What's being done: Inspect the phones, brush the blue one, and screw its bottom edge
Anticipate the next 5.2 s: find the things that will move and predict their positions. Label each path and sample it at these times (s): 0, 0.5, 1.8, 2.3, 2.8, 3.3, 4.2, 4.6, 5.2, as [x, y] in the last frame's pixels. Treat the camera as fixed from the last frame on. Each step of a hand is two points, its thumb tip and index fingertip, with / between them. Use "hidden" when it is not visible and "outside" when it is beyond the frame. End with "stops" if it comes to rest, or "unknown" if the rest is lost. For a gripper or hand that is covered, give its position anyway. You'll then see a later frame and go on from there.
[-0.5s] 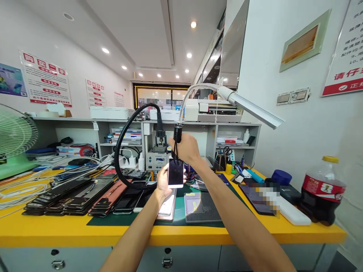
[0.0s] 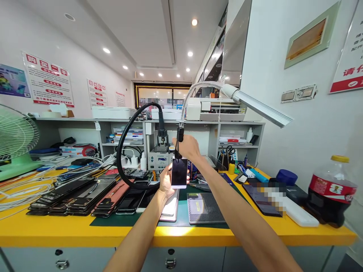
left hand: [173, 165]/[183, 167] [174, 164]/[185, 167] [176, 162]/[184, 162] [177, 163]/[188, 165] [178, 163]/[188, 164] [179, 164]/[189, 165] [181, 164]/[191, 167] stops
right hand: [175, 139]/[182, 146] [184, 126]/[180, 133] [181, 132]/[180, 138] [185, 130]/[184, 137] stops

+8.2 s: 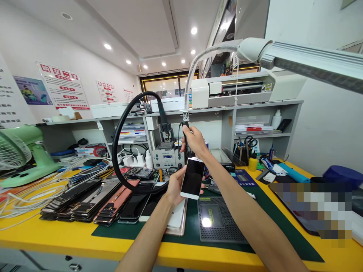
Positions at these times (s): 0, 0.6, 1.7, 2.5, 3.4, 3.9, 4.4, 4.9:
white smartphone: [193, 178] [193, 178] [189, 175] stops
black flashlight with wrist strap: [187, 140] [187, 139] [191, 136] [191, 135] [198, 135] stops
left hand: [188, 166]/[200, 168] [188, 166]/[200, 169] [183, 164]/[195, 164] [182, 163]/[195, 163] [180, 163]/[192, 161] stops
right hand: [183, 125]/[185, 133] [183, 126]/[184, 132] [186, 122]/[190, 127] [187, 121]/[190, 126] [199, 119]/[198, 127] [200, 120]/[200, 128] stops

